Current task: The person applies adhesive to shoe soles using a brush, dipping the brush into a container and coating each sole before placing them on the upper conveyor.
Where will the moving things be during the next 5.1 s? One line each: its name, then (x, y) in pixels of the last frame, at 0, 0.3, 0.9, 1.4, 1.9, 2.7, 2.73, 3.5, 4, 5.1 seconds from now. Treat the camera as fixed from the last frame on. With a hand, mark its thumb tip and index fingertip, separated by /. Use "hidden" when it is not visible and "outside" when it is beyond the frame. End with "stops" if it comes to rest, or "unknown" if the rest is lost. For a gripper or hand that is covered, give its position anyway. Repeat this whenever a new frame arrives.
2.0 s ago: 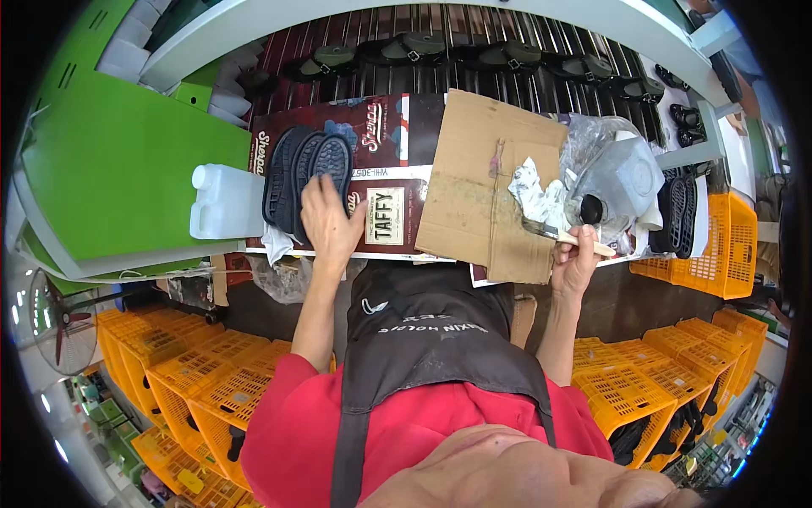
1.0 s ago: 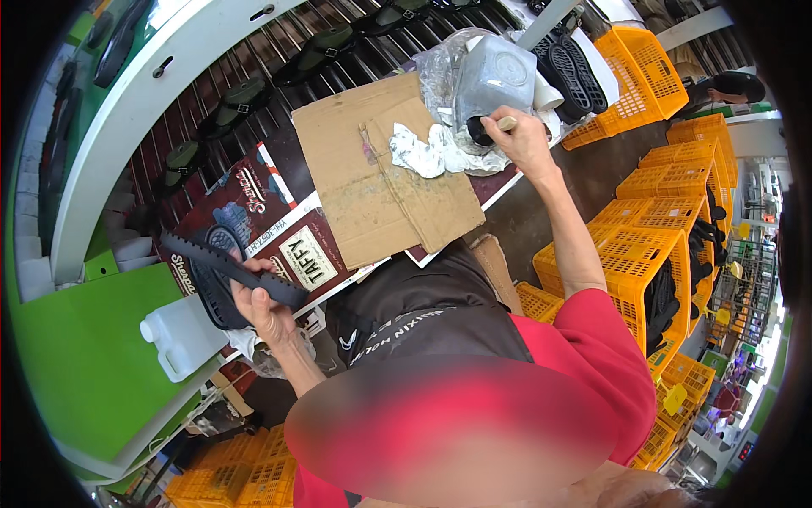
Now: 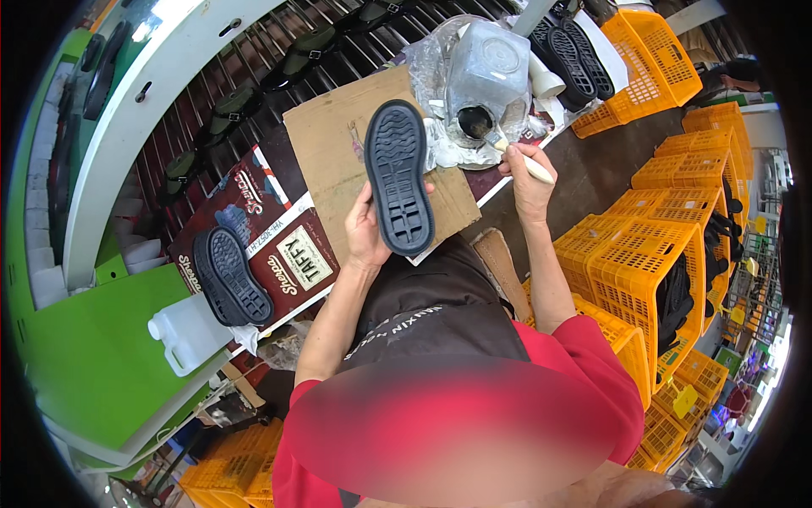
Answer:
white-handled glue brush: (518, 156) (524, 169) (478, 165) (447, 196) (429, 230) (398, 233) (398, 233) (445, 207) (452, 161) (368, 249)
black rubber shoe sole: (398, 178) (405, 179) (430, 194) (412, 191) (389, 183) (396, 232) (397, 233) (410, 244) (344, 180) (380, 197)
left hand: (364, 180)/(408, 167) (368, 177)/(417, 168) (392, 188)/(444, 186) (376, 184)/(420, 181) (350, 176)/(400, 165) (386, 195)/(417, 218) (386, 196)/(418, 219) (407, 205)/(429, 240) (388, 200)/(361, 151) (391, 213)/(395, 178)
right hand: (511, 149)/(510, 148) (525, 165)/(523, 166) (478, 172)/(474, 155) (445, 199)/(439, 189) (430, 233)/(419, 223) (416, 242)/(397, 238) (415, 242)/(396, 238) (459, 207)/(446, 214) (473, 164)/(453, 156) (358, 251)/(349, 247)

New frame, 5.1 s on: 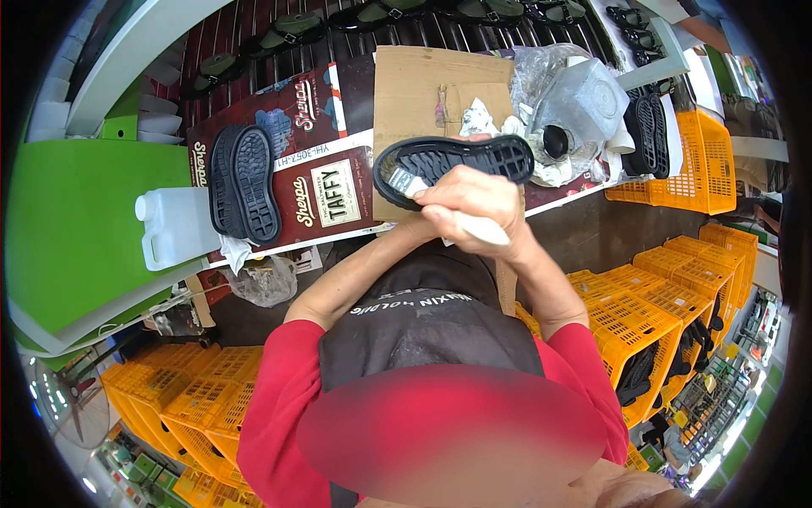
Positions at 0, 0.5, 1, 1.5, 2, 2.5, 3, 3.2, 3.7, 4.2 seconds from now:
white-handled glue brush: (444, 207) (496, 180) (519, 161) (526, 155) (518, 171) (519, 189) (541, 168) (538, 164) (525, 184) (511, 206)
black rubber shoe sole: (452, 165) (466, 217) (445, 197) (448, 188) (445, 170) (428, 147) (376, 136) (385, 176) (423, 187) (423, 171)
left hand: (459, 185)/(470, 155) (458, 257)/(484, 233) (420, 159)/(468, 195) (435, 179)/(457, 166) (434, 177)/(440, 145) (419, 151)/(425, 121) (438, 177)/(401, 98) (448, 189)/(423, 112) (438, 164)/(425, 142) (430, 147)/(427, 133)
right hand: (432, 205)/(427, 197) (494, 192)/(481, 191) (520, 179)/(505, 169) (513, 145)/(514, 151) (506, 159)/(508, 173) (496, 185)/(506, 189) (524, 157)/(525, 164) (531, 152)/(528, 164) (509, 181)/(511, 179) (495, 209)/(498, 204)

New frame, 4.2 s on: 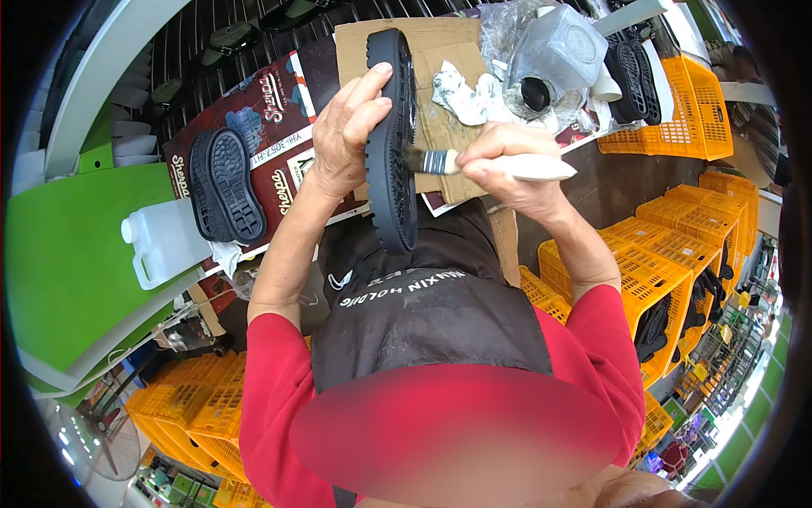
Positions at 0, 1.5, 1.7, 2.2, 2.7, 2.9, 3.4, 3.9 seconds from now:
white-handled glue brush: (487, 164) (477, 122) (439, 165) (482, 102) (451, 139) (478, 153) (518, 116) (521, 130)
black rubber shoe sole: (391, 142) (396, 155) (390, 150) (396, 157) (397, 155) (376, 147) (285, 15) hidden
left hand: (393, 116)/(384, 101) (337, 139)/(405, 144) (343, 136)/(402, 146) (353, 140)/(412, 152) (366, 142)/(403, 131) (339, 143)/(384, 136) unknown
right hand: (469, 169)/(473, 164) (470, 122)/(467, 117) (442, 176)/(432, 167) (475, 98)/(473, 91) (448, 147)/(443, 141) (485, 154)/(478, 150) (516, 109)/(507, 105) (515, 132)/(507, 126)

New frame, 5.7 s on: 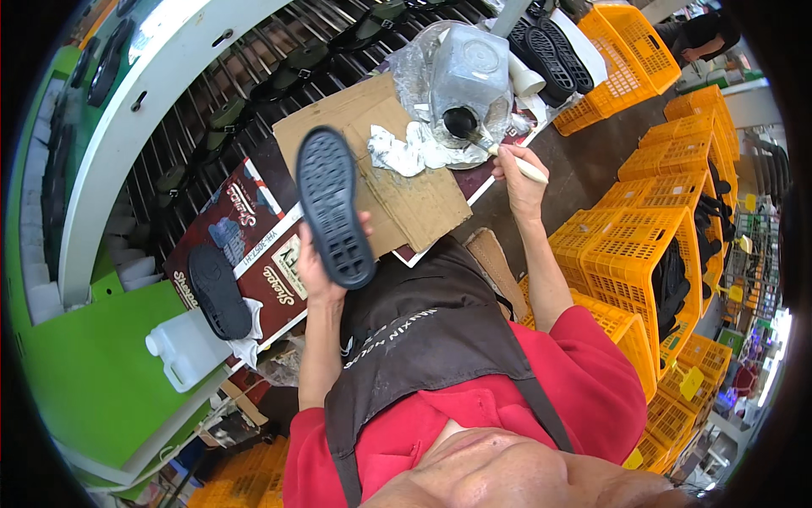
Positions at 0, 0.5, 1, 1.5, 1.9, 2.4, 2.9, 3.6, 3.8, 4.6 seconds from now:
white-handled glue brush: (510, 156) (472, 181) (435, 210) (410, 254) (397, 263) (407, 245) (418, 175) (356, 270) (354, 267) (401, 207)
black rubber shoe sole: (334, 207) (403, 210) (400, 216) (364, 209) (384, 242) (391, 271) (320, 206) (354, 214) (359, 218) (362, 241)
left hand: (301, 225)/(342, 204) (365, 208)/(415, 202) (362, 213)/(403, 207) (330, 204)/(370, 190) (353, 215)/(386, 218) (387, 237)/(405, 256) (352, 225)/(322, 180) (404, 211)/(358, 175) (386, 228)/(385, 194) (325, 219)/(378, 225)
right hand: (501, 152)/(499, 149) (485, 185)/(473, 174) (436, 210)/(426, 203) (409, 256)/(398, 249) (403, 265)/(390, 263) (424, 250)/(408, 251) (441, 181)/(427, 177) (347, 274)/(340, 263) (349, 274)/(338, 266) (418, 221)/(401, 219)

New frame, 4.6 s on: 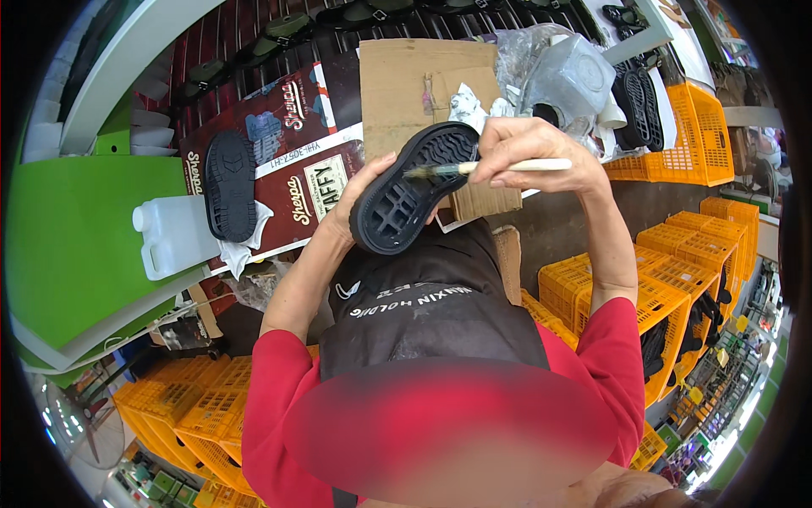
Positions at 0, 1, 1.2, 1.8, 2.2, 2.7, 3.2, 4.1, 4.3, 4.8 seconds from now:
white-handled glue brush: (485, 168) (504, 165) (501, 174) (495, 164) (487, 125) (475, 112) (500, 163) (473, 191) (481, 199) (469, 216)
black rubber shoe sole: (415, 187) (417, 161) (410, 151) (364, 134) (399, 154) (408, 166) (333, 146) (379, 191) (378, 183) (377, 169)
left hand: (388, 149)/(437, 177) (414, 171)/(404, 121) (407, 159)/(392, 114) (395, 168)/(368, 105) (410, 194)/(404, 134) (418, 203)/(418, 146) (388, 192)/(351, 116) (381, 168)/(367, 158) (377, 158)/(369, 152) (372, 140)/(370, 141)
right hand: (495, 188)/(480, 179) (488, 149)/(486, 163) (478, 167)/(485, 171) (494, 157)/(491, 160) (478, 122)/(475, 128) (458, 114)/(459, 109) (488, 159)/(482, 161) (455, 208)/(463, 190) (454, 216)/(462, 202) (454, 212)/(455, 216)

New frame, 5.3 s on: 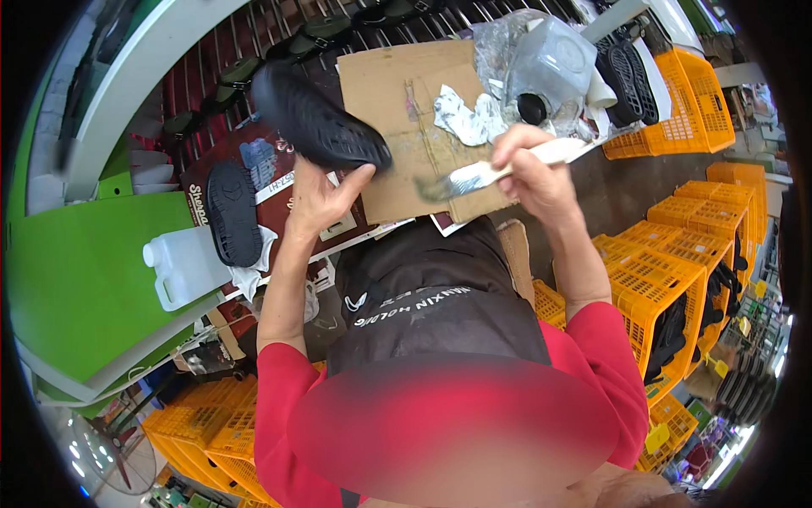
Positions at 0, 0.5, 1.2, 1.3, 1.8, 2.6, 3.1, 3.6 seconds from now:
white-handled glue brush: (497, 170) (504, 112) (737, 289) (758, 378) hidden (668, 506) (679, 479) (736, 354)
black rubber shoe sole: (322, 121) (394, 190) (406, 182) (417, 186) (400, 186) (417, 197) (412, 200) (408, 190)
left hand: (358, 158)/(342, 117) (351, 165)/(414, 178) (360, 155)/(420, 182) (371, 156)/(427, 198) (354, 162)/(413, 182) (381, 166)/(433, 198) (377, 173)/(428, 199) (362, 176)/(417, 187)
right hand: (508, 152)/(493, 164) (489, 128)/(485, 119) (734, 293)/(741, 245) unknown

